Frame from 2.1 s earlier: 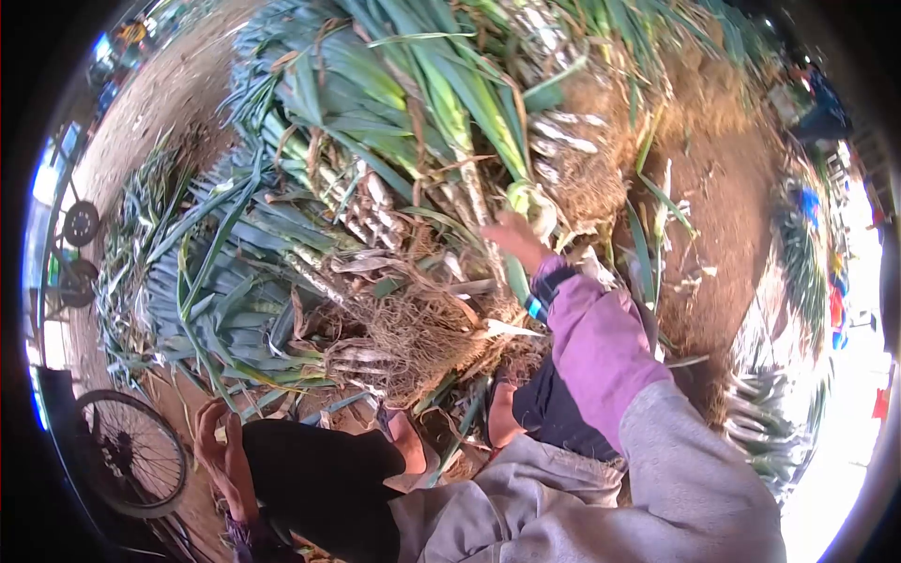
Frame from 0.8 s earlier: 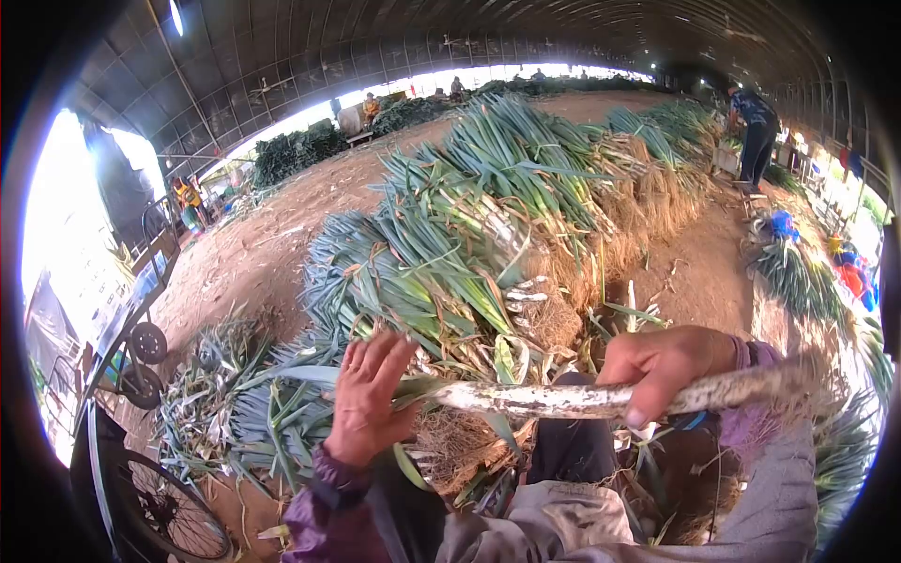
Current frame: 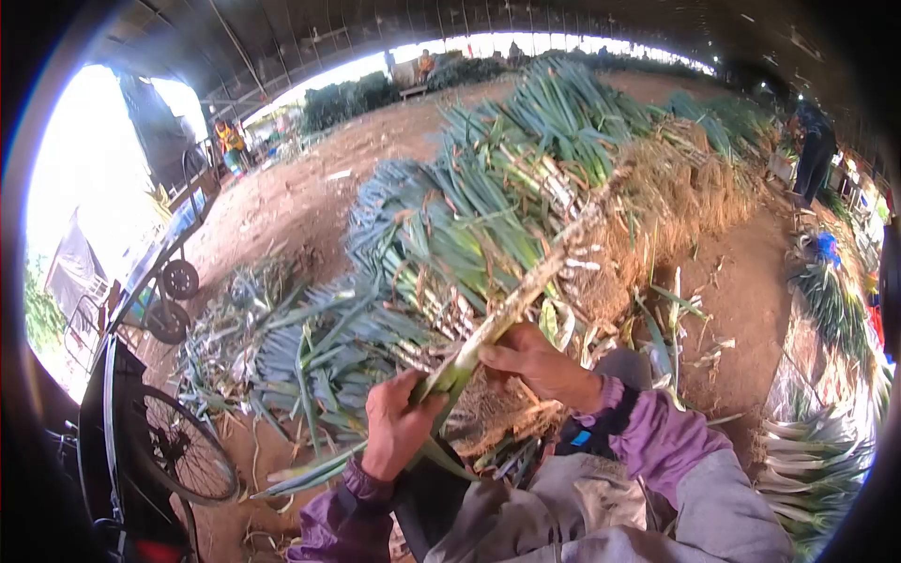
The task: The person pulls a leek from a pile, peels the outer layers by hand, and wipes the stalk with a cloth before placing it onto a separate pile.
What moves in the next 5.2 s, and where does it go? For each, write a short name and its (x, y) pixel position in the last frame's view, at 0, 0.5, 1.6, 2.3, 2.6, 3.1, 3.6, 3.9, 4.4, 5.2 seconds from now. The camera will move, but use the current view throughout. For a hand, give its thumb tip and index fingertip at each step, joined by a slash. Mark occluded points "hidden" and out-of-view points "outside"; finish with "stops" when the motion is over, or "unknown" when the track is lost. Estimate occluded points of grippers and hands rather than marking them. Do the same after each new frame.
long leek with white stalk: (486, 335) (460, 340) (455, 341) (505, 406) (525, 427) (481, 435) (474, 452) (492, 439) (507, 439) (504, 437)
outer leek leaf with pale sheath: hidden hidden (433, 467) (508, 434) (552, 337) (619, 286) (592, 334) stops
thin whitish strip of leek skin: hidden hidden hidden hidden hidden hidden (453, 387) (579, 329) hidden hidden
left hand: (440, 398)/(428, 386) (437, 394)/(433, 394) (443, 399)/(452, 404) (485, 447)/(502, 457) (459, 523)/(467, 519) (427, 515)/(428, 512) (440, 496)/(431, 488) (433, 508)/(426, 492) (427, 516)/(415, 501) (435, 509)/(426, 495)
right hand: (487, 350)/(479, 359) (443, 380)/(439, 388) (452, 366)/(470, 369) (541, 302)/(547, 297) (600, 286)/(604, 281) (629, 251)/(635, 245) (471, 407)/(486, 405) (594, 245)/(586, 260) (663, 227)/(666, 243) (589, 290)/(596, 302)

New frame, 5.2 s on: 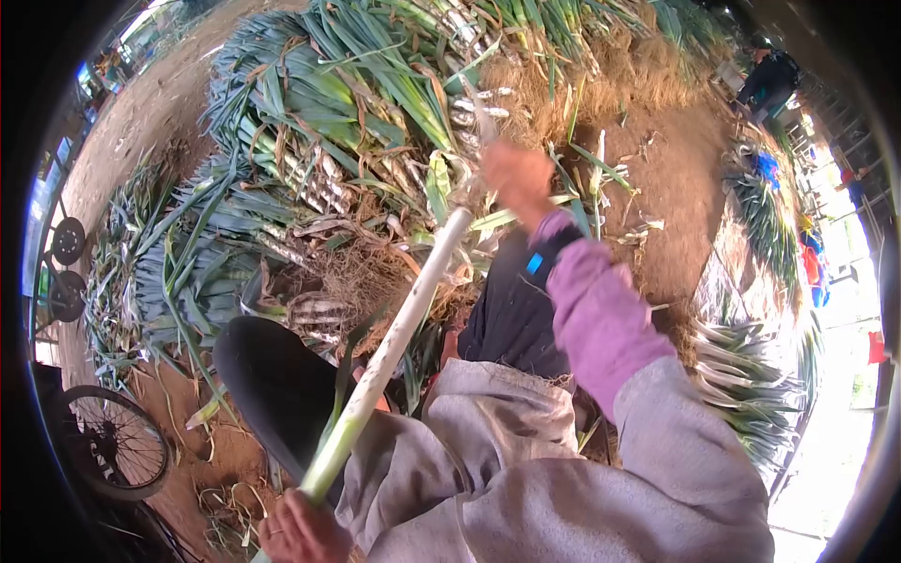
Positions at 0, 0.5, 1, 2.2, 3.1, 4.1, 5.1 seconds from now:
long leek with white stalk: (369, 394) (334, 388) (319, 385) (315, 311) (267, 389) (321, 363) (315, 395)
gray-beige wiping cloth: hidden hidden hidden (304, 411) (203, 386) (256, 443) (329, 409)
left hand: (308, 503)/(291, 489) (254, 478)/(236, 461) (243, 450)/(224, 435) (318, 431)/(317, 429) (228, 384)/(207, 369) (267, 495)/(257, 477) (383, 436)/(371, 410)
right hand: (494, 142)/(504, 160) (479, 229)/(442, 163) (522, 229)/(523, 207) (634, 240)/(637, 188) (549, 365)/(561, 347) (558, 363)/(559, 352) (530, 406)/(538, 399)

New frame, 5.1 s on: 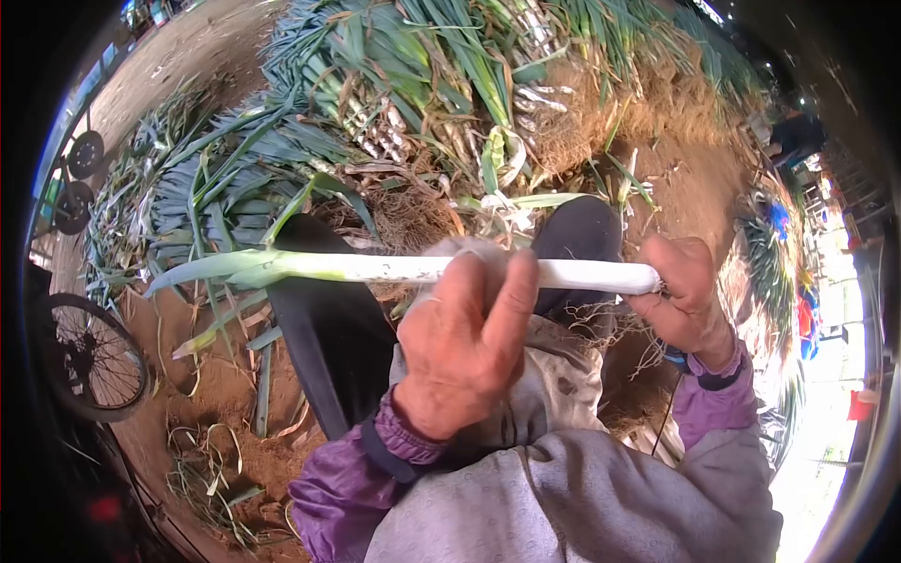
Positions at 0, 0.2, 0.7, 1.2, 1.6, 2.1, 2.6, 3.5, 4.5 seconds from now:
long leek with white stalk: (415, 269) (419, 275) (425, 270) (398, 265) (386, 273) (361, 276) (362, 284) (368, 290) (368, 306)
gray-beige wiping cloth: (462, 260) (454, 261) (431, 298) (458, 376) (436, 338) (353, 335) (362, 301) (420, 316) (407, 321)
left hand: (504, 302)/(523, 254) (500, 302)/(511, 273) (507, 318)/(506, 309) (589, 446)/(575, 433) (393, 351)/(394, 350) (278, 299)/(271, 298) (418, 318)/(419, 295) (407, 315)/(414, 302) (373, 309)/(375, 287)
right hand: (631, 290)/(642, 278) (626, 303)/(645, 288) (617, 290)/(630, 278) (605, 269)/(625, 263) (609, 282)/(626, 277) (600, 285)/(614, 283) (599, 315)/(613, 308) (601, 338)/(623, 335) (599, 365)/(614, 355)

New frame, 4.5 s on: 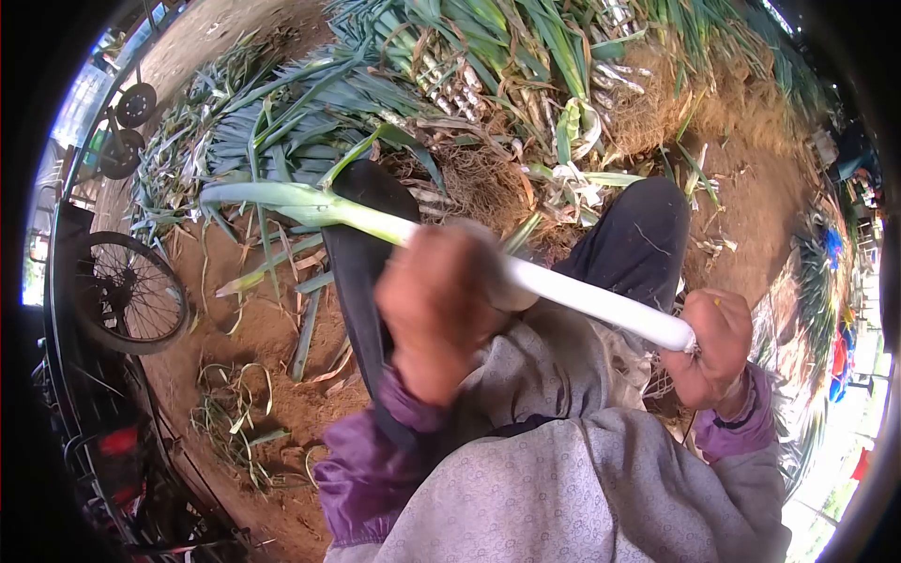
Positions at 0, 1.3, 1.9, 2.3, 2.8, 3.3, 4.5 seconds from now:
long leek with white stalk: (443, 249) (460, 246) (441, 245) (416, 242) (435, 243) (427, 233) (443, 245)
gray-beige wiping cloth: (486, 267) (469, 283) (414, 320) (460, 260) (415, 274) (430, 264) (330, 244)
left hand: (451, 252)/(458, 227) (438, 263)/(446, 246) (346, 348)/(335, 338) (550, 272)/(552, 259) (348, 203)/(347, 187) (517, 226)/(538, 197) (420, 173)/(422, 165)
right hand: (669, 344)/(686, 336) (672, 340)/(689, 336) (662, 324)/(679, 321) (648, 358)/(674, 351) (657, 360)/(684, 353) (658, 354)/(678, 348) (650, 365)/(671, 355)

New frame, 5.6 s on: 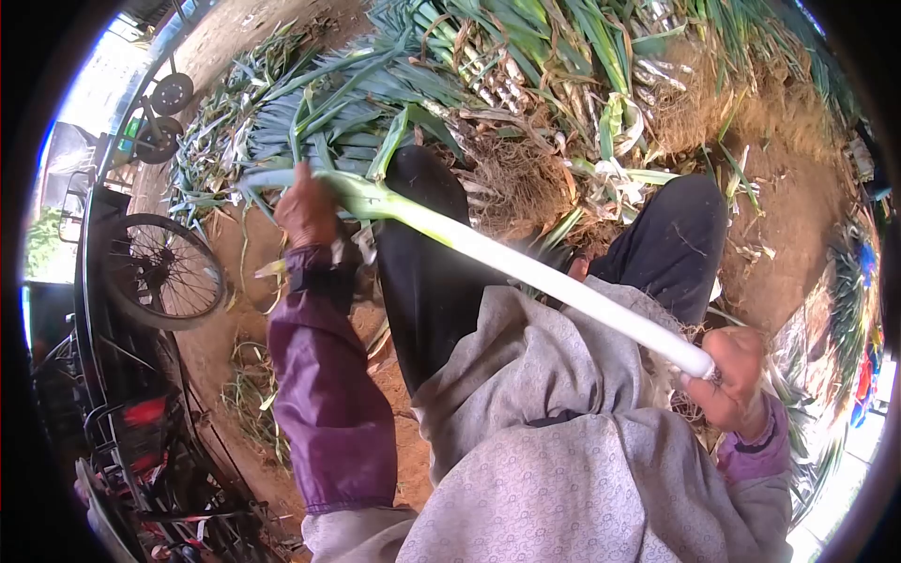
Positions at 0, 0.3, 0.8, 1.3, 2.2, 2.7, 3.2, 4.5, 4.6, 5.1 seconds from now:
long leek with white stalk: (479, 246) (482, 247) (467, 238) (463, 240) (464, 229) (474, 228) (528, 238) (673, 300) (550, 263) (520, 300)
gray-beige wiping cloth: (349, 232) (310, 268) (400, 301) (378, 227) (353, 223) hidden hidden hidden hidden (411, 358)
left hand: (318, 181)/(312, 175) (356, 282)/(350, 275) (398, 273)/(394, 266) (381, 223)/(368, 202) (373, 221)/(368, 205) (394, 222)/(386, 212) (347, 236)/(342, 219) (374, 246)/(359, 209) (396, 242)/(365, 206) (453, 383)/(456, 359)
right hand: (690, 374)/(716, 366) (692, 357)/(715, 350) (685, 342)/(701, 324) (692, 329)/(705, 317) (694, 334)/(714, 326) (694, 351)/(719, 342) (700, 360)/(714, 354) (746, 363)/(756, 328) (750, 317)/(757, 299) (749, 278)/(754, 270)

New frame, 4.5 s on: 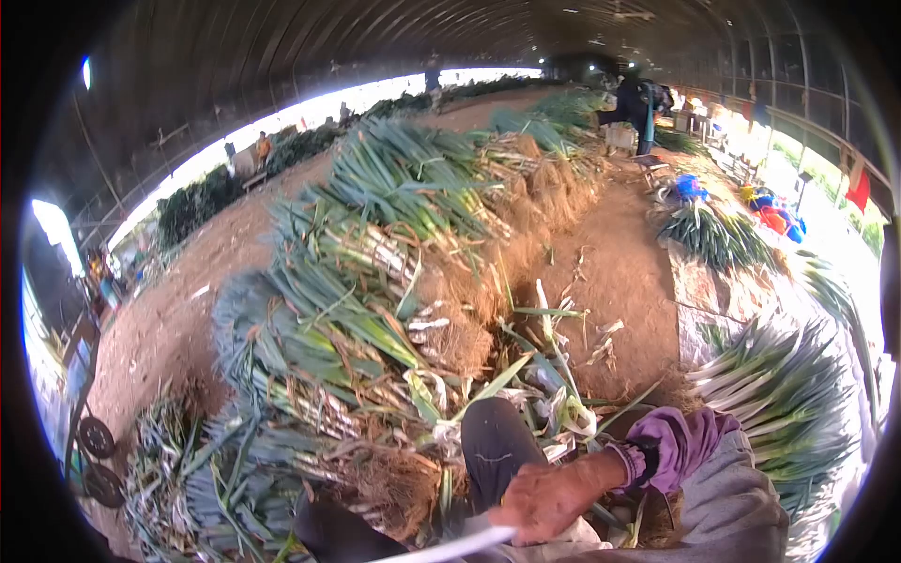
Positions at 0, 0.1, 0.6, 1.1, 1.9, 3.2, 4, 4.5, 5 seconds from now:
long leek with white stalk: (415, 556) outside outside outside outside (544, 508) (620, 357) (790, 430) (764, 428)
left hand: outside/(293, 562) outside outside outside outside outside/(388, 559) (520, 274)/(540, 244) (351, 449)/(340, 412) (325, 525)/(312, 501)
right hand: (515, 536)/(507, 514) (520, 497)/(514, 487) (521, 463)/(515, 459) (517, 487)/(513, 485) (520, 499)/(527, 477) (553, 489)/(577, 480) (672, 437)/(673, 441) (716, 440)/(711, 440) (715, 426)/(709, 426)

